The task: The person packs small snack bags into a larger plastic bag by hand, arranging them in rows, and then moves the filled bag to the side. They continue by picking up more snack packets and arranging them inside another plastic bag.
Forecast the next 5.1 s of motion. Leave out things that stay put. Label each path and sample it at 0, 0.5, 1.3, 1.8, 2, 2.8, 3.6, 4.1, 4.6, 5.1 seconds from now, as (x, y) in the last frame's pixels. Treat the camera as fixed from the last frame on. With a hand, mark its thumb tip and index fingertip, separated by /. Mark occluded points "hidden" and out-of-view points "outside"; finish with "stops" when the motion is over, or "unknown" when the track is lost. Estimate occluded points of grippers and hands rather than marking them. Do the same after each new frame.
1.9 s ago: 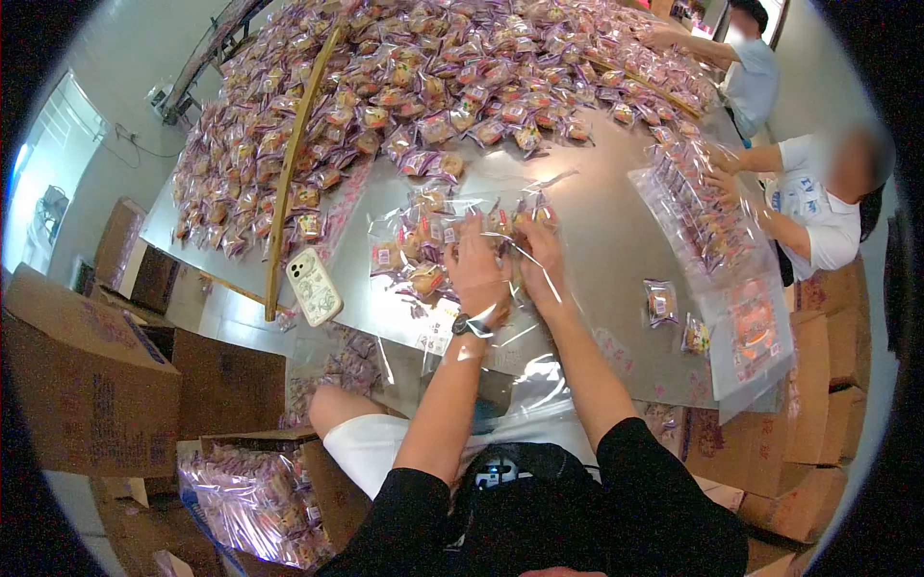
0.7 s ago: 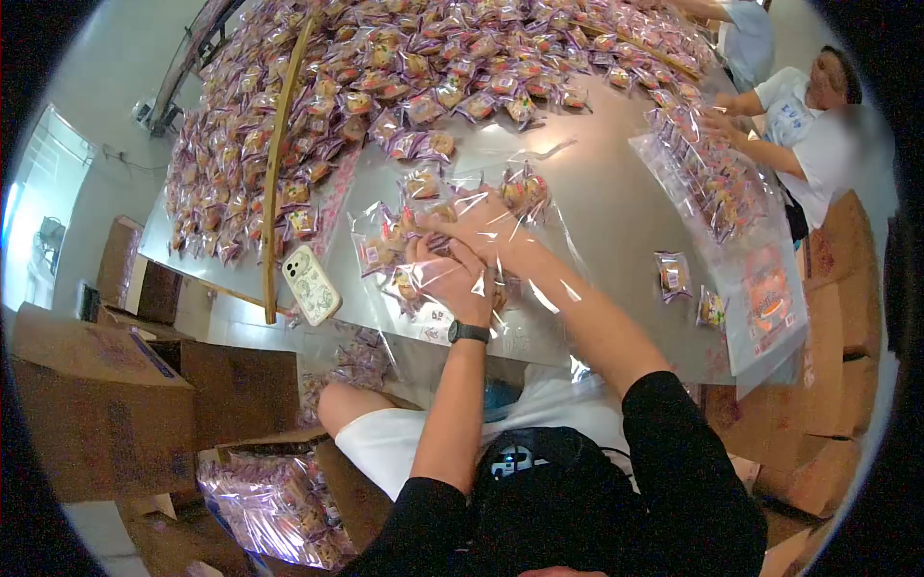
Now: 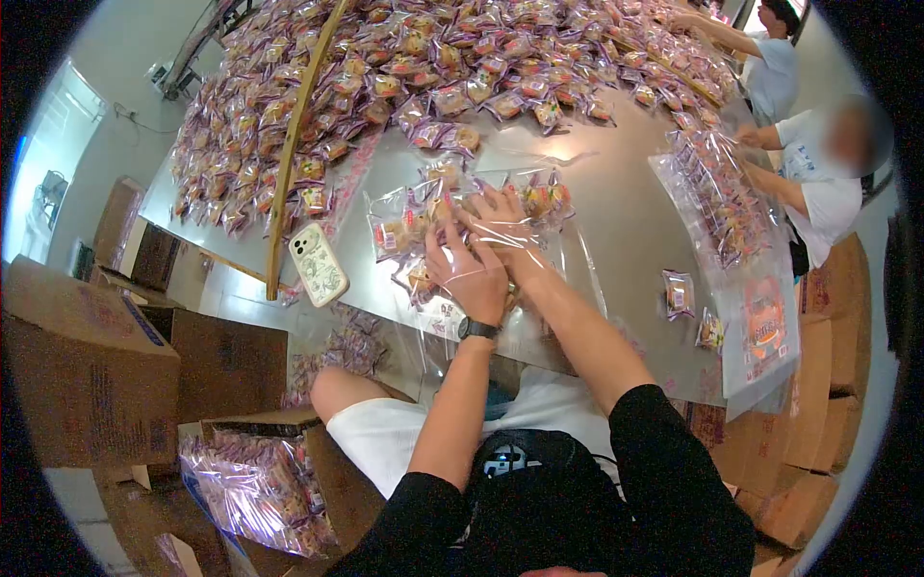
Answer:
large clear plastic bag: (484, 267) (482, 266) (488, 305) (473, 326) (479, 327) (496, 339) (489, 357) (486, 345) (482, 333) (478, 321)
small purple-edged snack packet: hidden (485, 318) (485, 318) (485, 318) (485, 318) (485, 318) (485, 318) (493, 308) (502, 298) (510, 287)
left hand: (477, 236)/(450, 217) (458, 234)/(438, 216) (457, 255)/(448, 248) (455, 265)/(438, 242) (457, 266)/(441, 244) (459, 269)/(452, 251) (460, 270)/(453, 250) unknown
right hand: (471, 222)/(458, 211) (472, 224)/(464, 205) (478, 236)/(475, 222) (462, 302)/(467, 265) (469, 298)/(471, 263) (488, 275)/(493, 282) (488, 272)/(483, 274) unknown

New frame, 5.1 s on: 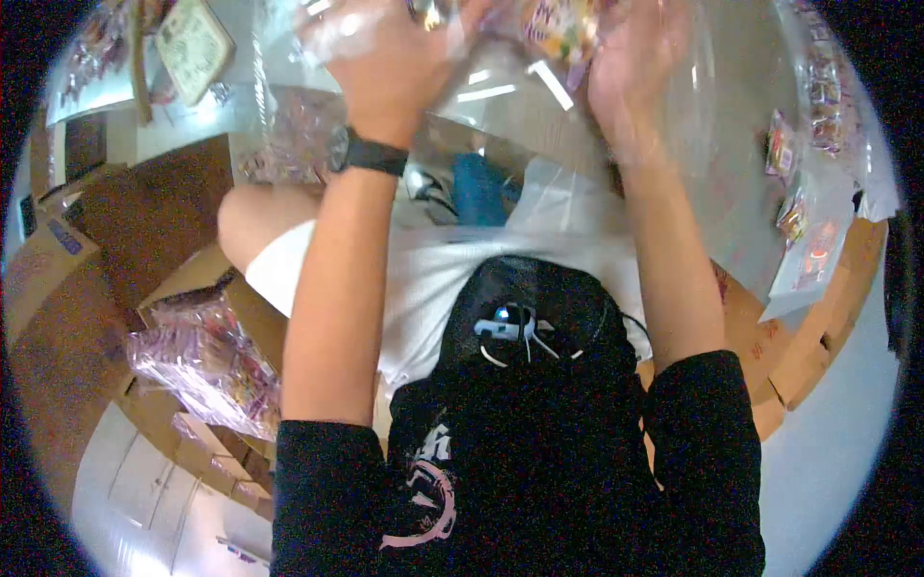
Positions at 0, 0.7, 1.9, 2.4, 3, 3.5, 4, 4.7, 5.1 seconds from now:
large clear plastic bag: (484, 79) (494, 6) outside outside outside outside outside outside outside
small purple-edged snack packet: (557, 26) outside outside outside hidden hidden hidden hidden hidden

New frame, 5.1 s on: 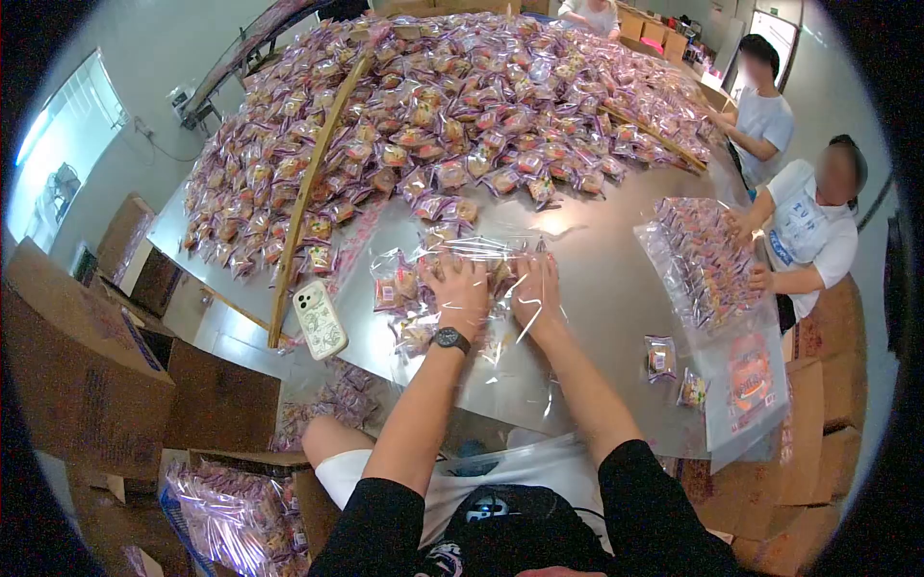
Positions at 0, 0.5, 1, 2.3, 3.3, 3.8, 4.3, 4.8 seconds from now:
large clear plastic bag: (471, 329) (469, 318) (470, 322) (479, 312) (484, 325) (488, 320) (491, 329) (488, 333)
left hand: (481, 278)/(481, 259) (485, 288)/(485, 257) (488, 284)/(487, 253) (526, 277)/(519, 251) (544, 281)/(536, 251) (547, 275)/(542, 252) (556, 275)/(532, 251) (557, 347)/(552, 312)
right hand: (517, 278)/(513, 255) (513, 281)/(508, 262) (507, 288)/(507, 259) (515, 304)/(549, 264) (564, 372)/(576, 347) (579, 359)/(581, 349) (592, 366)/(602, 357) outside

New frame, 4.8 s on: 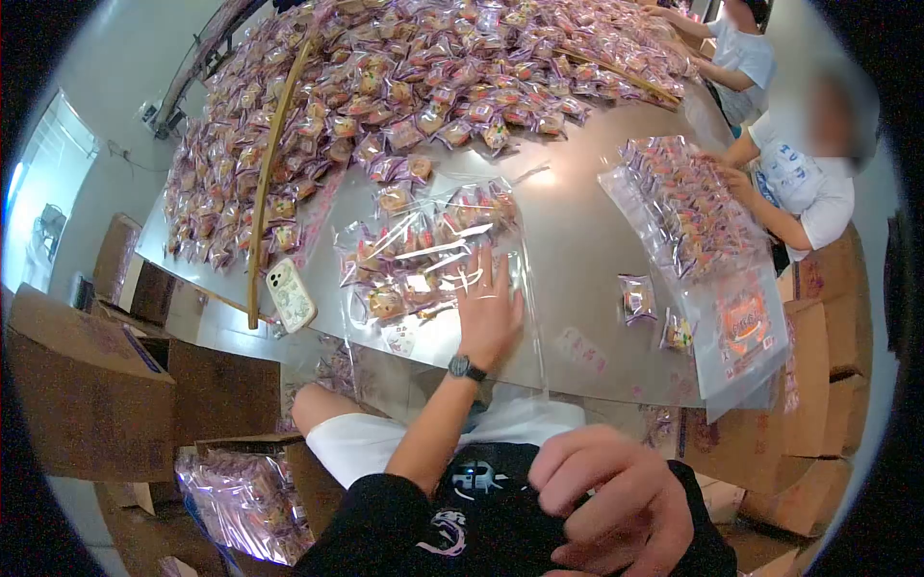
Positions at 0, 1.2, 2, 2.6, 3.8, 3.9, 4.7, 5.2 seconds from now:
large clear plastic bag: (440, 286) (426, 295) (422, 300) (430, 280) (425, 273) (427, 274) (415, 283) (407, 290)
small purple-edged snack packet: (423, 288) (423, 288) (423, 288) (436, 273) hidden hidden hidden (500, 301)
left hand: (515, 293)/(504, 257) (398, 348)/(419, 341) (435, 335)/(428, 311) (428, 287)/(404, 273) (405, 264)/(389, 255) (411, 274)/(398, 264) (429, 342)/(410, 319) (406, 400)/(359, 376)
right hand: outside (434, 493)/(430, 491) (429, 273)/(427, 242) (423, 244)/(423, 222) (423, 246)/(424, 226) (424, 244)/(426, 228) (377, 277)/(355, 255) (344, 304)/(333, 275)

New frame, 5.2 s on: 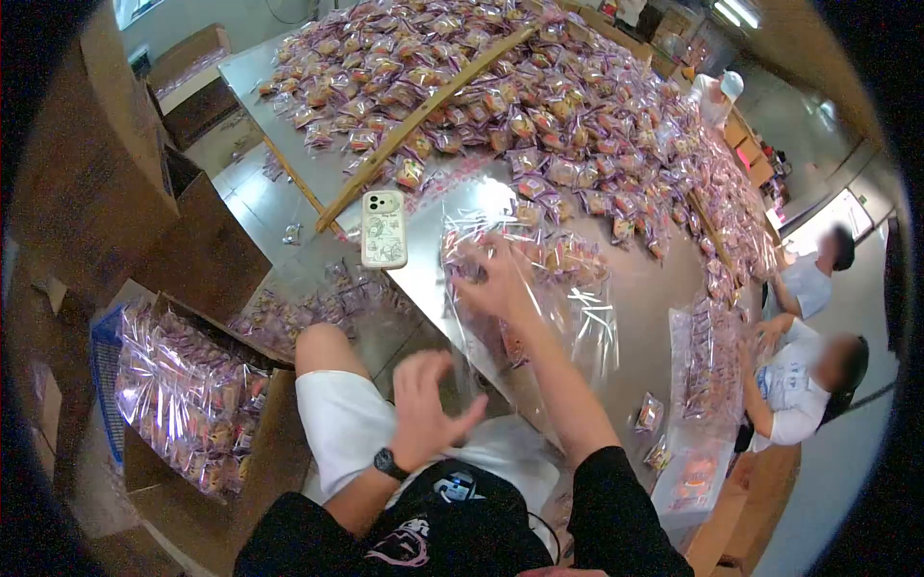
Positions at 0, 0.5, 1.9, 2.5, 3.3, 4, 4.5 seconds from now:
left hand: (486, 406)/(459, 363) (472, 351)/(464, 342) (434, 354)/(431, 353) (434, 362)/(428, 368) (442, 362)/(438, 365) stops
right hand: (458, 282)/(465, 249) (451, 261)/(466, 244) (488, 286)/(504, 254) (509, 294)/(519, 265) (516, 293)/(539, 263) (516, 290)/(527, 266) (509, 297)/(509, 278)

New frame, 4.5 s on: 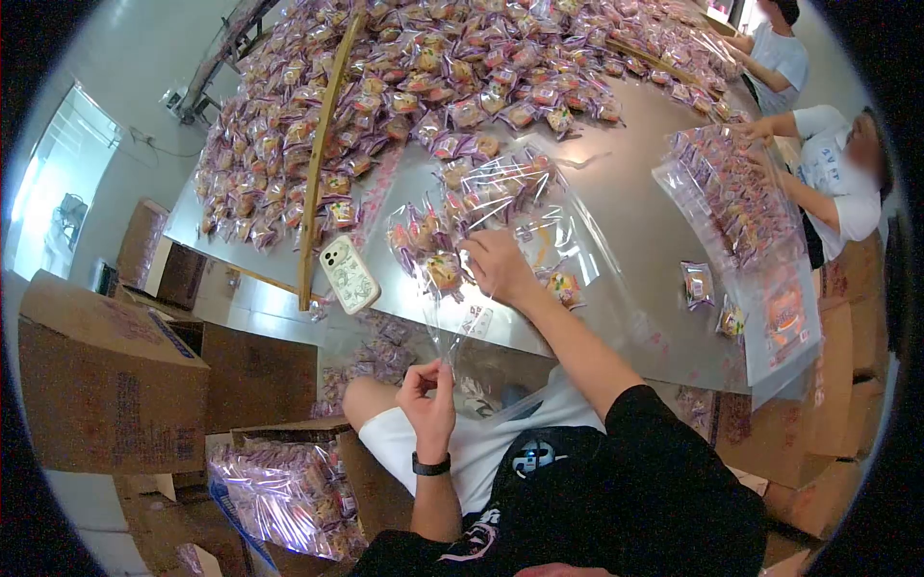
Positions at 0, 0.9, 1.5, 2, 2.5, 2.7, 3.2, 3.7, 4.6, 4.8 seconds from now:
small purple-edged snack packet: (442, 271) (442, 271) (438, 272) (429, 284) (429, 290) (432, 290) (431, 291) (433, 287) (467, 272) (461, 269)
small purple-edged snack packet: (562, 287) (562, 287) (562, 287) (562, 287) (562, 287) (562, 287) (562, 287) (562, 287) (501, 264) (486, 259)
left hand: (444, 366)/(441, 365) (442, 368)/(441, 367) (461, 366)/(450, 355) (466, 367)/(419, 342) (462, 362)/(442, 344) (457, 364)/(441, 346) (448, 369)/(445, 363) (424, 374)/(424, 368) (374, 377)/(361, 372) (370, 380)/(359, 377)
right hand: (477, 263)/(464, 246) (463, 255)/(449, 242) (436, 290)/(458, 253) (434, 306)/(436, 273) (443, 315)/(433, 297) (438, 318)/(431, 294) (436, 306)/(437, 282) (450, 318)/(440, 284) (495, 285)/(504, 258) (480, 274)/(490, 254)

